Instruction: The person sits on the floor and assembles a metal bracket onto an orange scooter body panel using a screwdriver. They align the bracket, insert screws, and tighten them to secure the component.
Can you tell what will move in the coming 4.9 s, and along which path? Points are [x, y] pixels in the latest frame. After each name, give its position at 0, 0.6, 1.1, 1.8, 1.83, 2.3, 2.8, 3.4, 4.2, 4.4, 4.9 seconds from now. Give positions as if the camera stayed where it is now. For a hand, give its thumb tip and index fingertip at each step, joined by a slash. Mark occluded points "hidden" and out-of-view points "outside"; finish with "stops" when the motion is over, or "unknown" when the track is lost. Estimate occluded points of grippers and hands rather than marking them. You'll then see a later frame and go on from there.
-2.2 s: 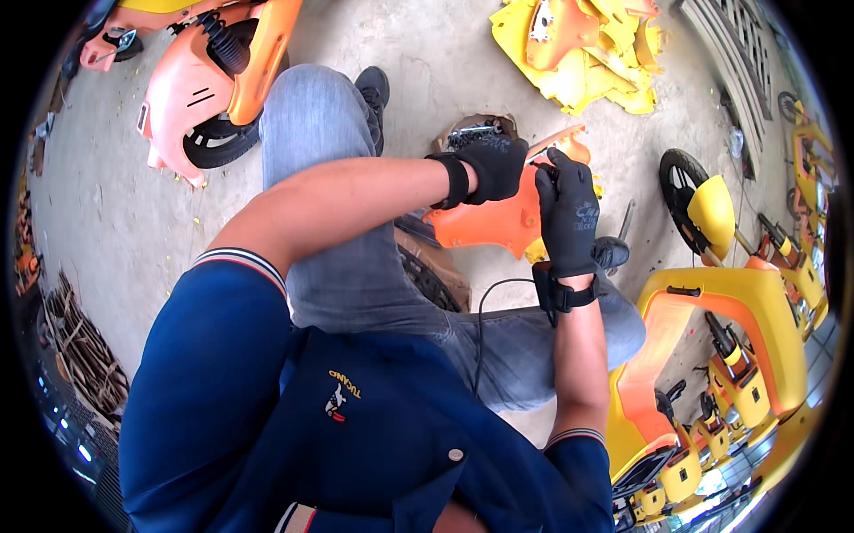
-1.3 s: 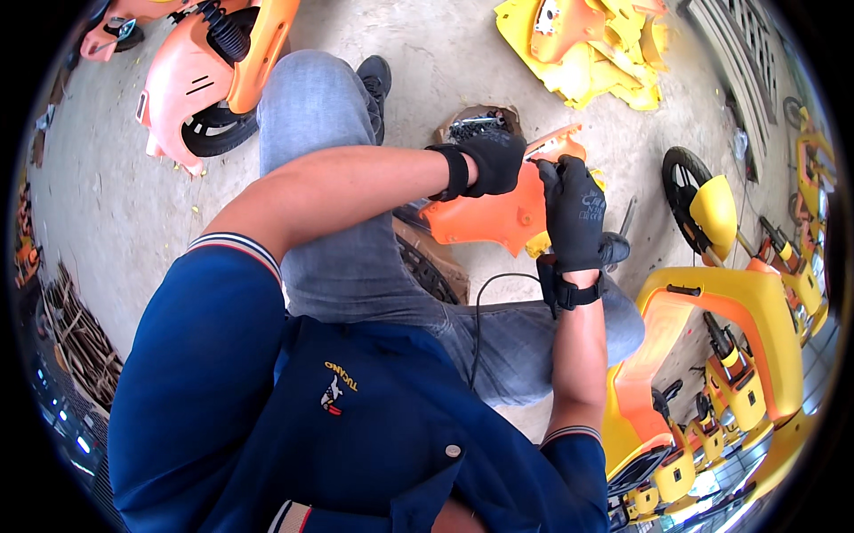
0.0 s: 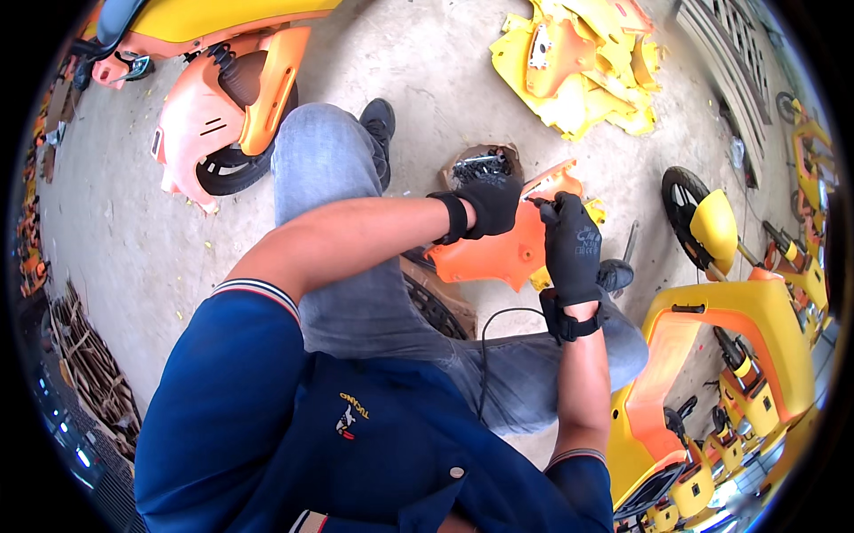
orange scooter body panel with white bracket: [511, 240] [508, 243] [510, 243] [512, 240] [513, 240] [511, 241] [506, 242] [508, 242] [504, 243] [502, 241] [542, 146]
small black screwdriver: [542, 203] [547, 203] [547, 203] [543, 198] [543, 198] [544, 199] [542, 200] [539, 203] [538, 203] [542, 204] [621, 207]
left hand: [505, 208]/[516, 197] [504, 207]/[517, 193] [503, 204]/[515, 192] [503, 202]/[513, 191] [502, 202]/[513, 191] [504, 205]/[515, 194] [504, 205]/[516, 193] [500, 208]/[516, 196] [501, 206]/[514, 195] [500, 206]/[515, 195] [516, 132]/[509, 116]
right hand: [547, 214]/[554, 200] [543, 211]/[555, 197] [548, 208]/[554, 193] [549, 212]/[554, 197] [550, 212]/[555, 196] [550, 214]/[553, 198] [551, 214]/[552, 196] [545, 209]/[553, 202] [542, 206]/[552, 203] [547, 206]/[557, 200] [621, 219]/[617, 204]

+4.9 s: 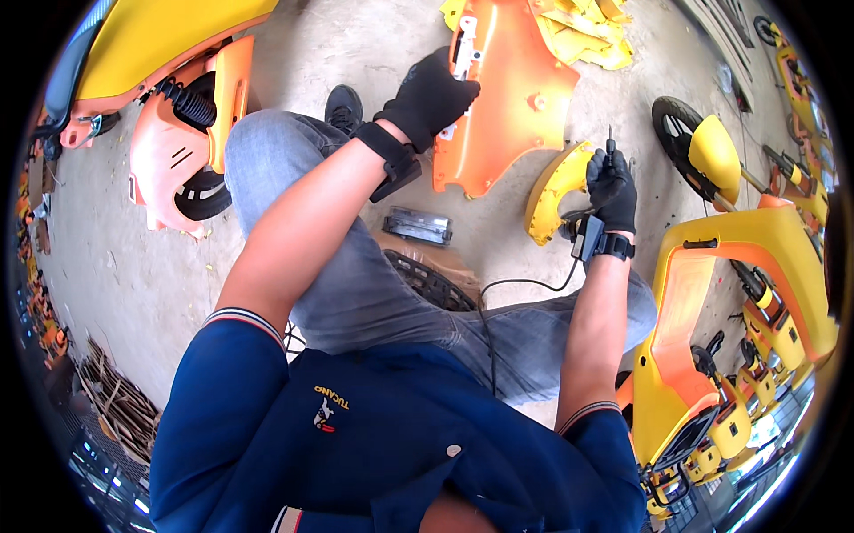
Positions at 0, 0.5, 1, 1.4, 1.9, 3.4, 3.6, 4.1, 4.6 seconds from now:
orange scooter body panel with white bracket: [507, 96] [483, 55] [459, 48] [462, 53] [457, 53] [510, 78] [513, 101] [524, 133] [526, 141]
small black screwdriver: [610, 147] [579, 142] [559, 138] hidden hidden [656, 116] [632, 155] [603, 173] [597, 174]
left hand: [475, 87]/[465, 72] [440, 49]/[437, 44] [416, 46]/[419, 46] [421, 52]/[418, 54] [420, 57]/[418, 60] [478, 87]/[471, 66] [487, 101]/[475, 74] [493, 134]/[491, 104] [501, 144]/[501, 107]
right hand: [612, 159]/[605, 144] [578, 146]/[575, 137] [555, 134]/[552, 131] [534, 156]/[531, 157] [534, 154]/[537, 156] [643, 113]/[637, 105] [616, 152]/[612, 148] [588, 170]/[581, 176] [581, 170]/[578, 180]

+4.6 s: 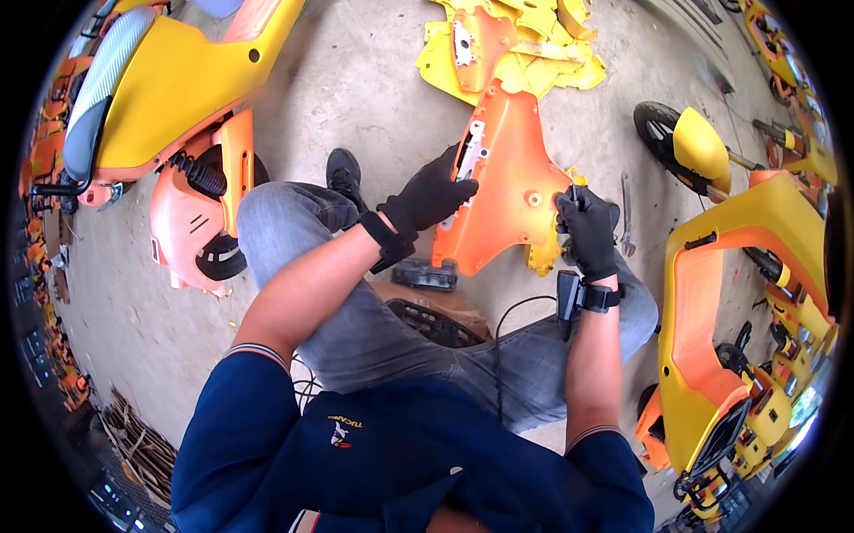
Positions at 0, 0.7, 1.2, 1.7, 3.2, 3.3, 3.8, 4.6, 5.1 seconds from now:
orange scooter body panel with white bracket: [502, 180] [518, 187] [506, 177] [509, 192] [512, 201] [513, 200] [510, 204] [506, 218] [515, 213]
small black screwdriver: [576, 197] [597, 196] [604, 191] [569, 190] [550, 192] [546, 189] [542, 192] [541, 187] [555, 188]
left hand: [477, 188]/[476, 152] [468, 159]/[506, 171] [490, 168]/[492, 155] [505, 193]/[503, 165] [506, 237]/[493, 158] [506, 238]/[492, 159] [506, 243]/[489, 165] [511, 233]/[517, 187] [507, 199]/[511, 168]
right hand: [560, 197]/[560, 207] [586, 202]/[581, 206] [596, 192]/[585, 187] [556, 195]/[548, 184] [531, 202]/[535, 199] [529, 200]/[530, 198] [527, 198]/[524, 200] [525, 191]/[519, 184] [544, 190]/[534, 188]

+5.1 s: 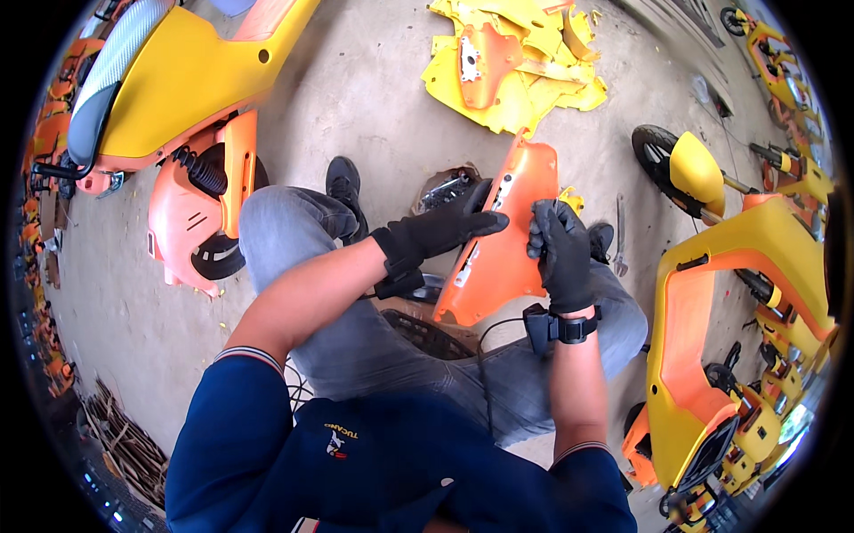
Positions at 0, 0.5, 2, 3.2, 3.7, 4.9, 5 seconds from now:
orange scooter body panel with white bracket: [512, 233] [513, 213] [517, 248] stops
small black screwdriver: [552, 211] [513, 225] [537, 186] [533, 174] stops
left hand: [506, 220]/[511, 190] [497, 194]/[507, 180] [521, 227]/[515, 195] [522, 219]/[520, 198] stops
right hand: [542, 212]/[533, 210] [505, 234]/[509, 223] [560, 202]/[549, 180] [544, 181]/[544, 163] [559, 182]/[548, 157] [545, 183]/[548, 159] [548, 183]/[550, 159]

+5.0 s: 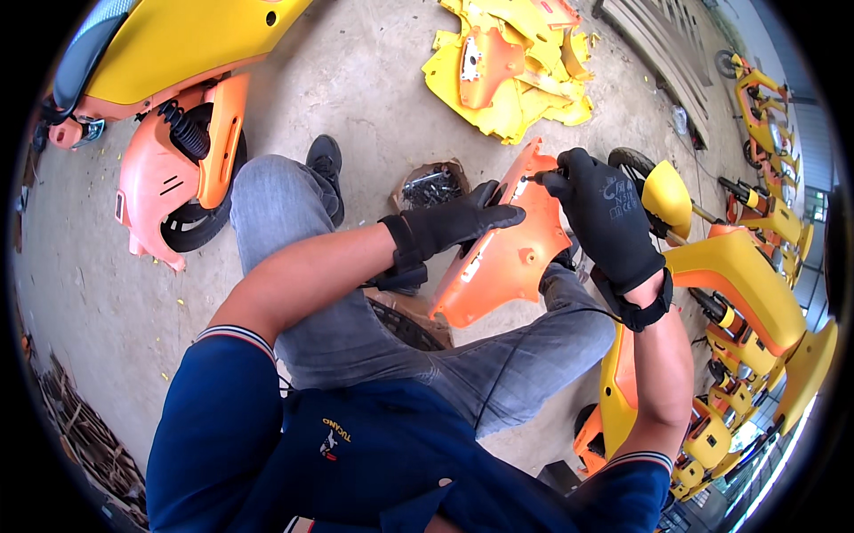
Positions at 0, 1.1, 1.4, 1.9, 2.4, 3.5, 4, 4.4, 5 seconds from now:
orange scooter body panel with white bracket: [511, 243] [509, 240] [509, 239] [512, 236] [510, 238] [515, 186] [523, 186] [510, 193] [515, 193]
small black screwdriver: [544, 177] [548, 174] [541, 174] [538, 173] [538, 169] hidden hidden [513, 250] [488, 266]
left hand: [517, 213]/[515, 198] [517, 210]/[521, 197] [520, 209]/[516, 194] [518, 206]/[515, 193] [510, 204]/[512, 189] [505, 164]/[507, 162] [509, 168]/[511, 163] [500, 154]/[510, 162] [502, 156]/[511, 162]
right hand: [555, 189]/[561, 168] [553, 186]/[558, 160] [559, 183]/[564, 164] [554, 183]/[561, 168] [558, 180]/[562, 165] [496, 220]/[500, 215] [485, 207]/[483, 206] [502, 210]/[508, 212] [485, 223]/[490, 223]

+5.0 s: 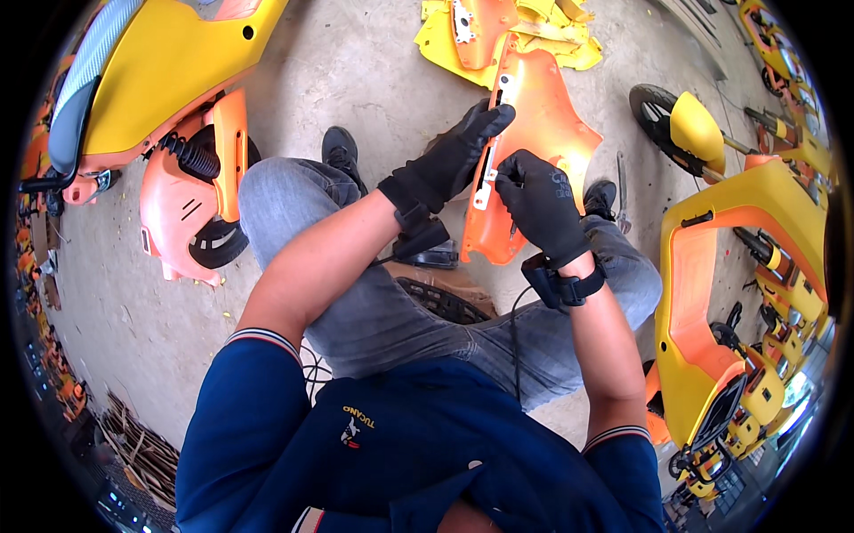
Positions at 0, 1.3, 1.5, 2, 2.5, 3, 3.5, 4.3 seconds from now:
small black screwdriver: [514, 227] hidden hidden hidden hidden hidden hidden [511, 180]
left hand: [503, 107]/[517, 112] [514, 115]/[512, 93] [511, 113]/[513, 94] [506, 111]/[515, 100] [522, 116]/[514, 102] [521, 113]/[517, 103] [516, 111]/[516, 101] [508, 109]/[512, 94]

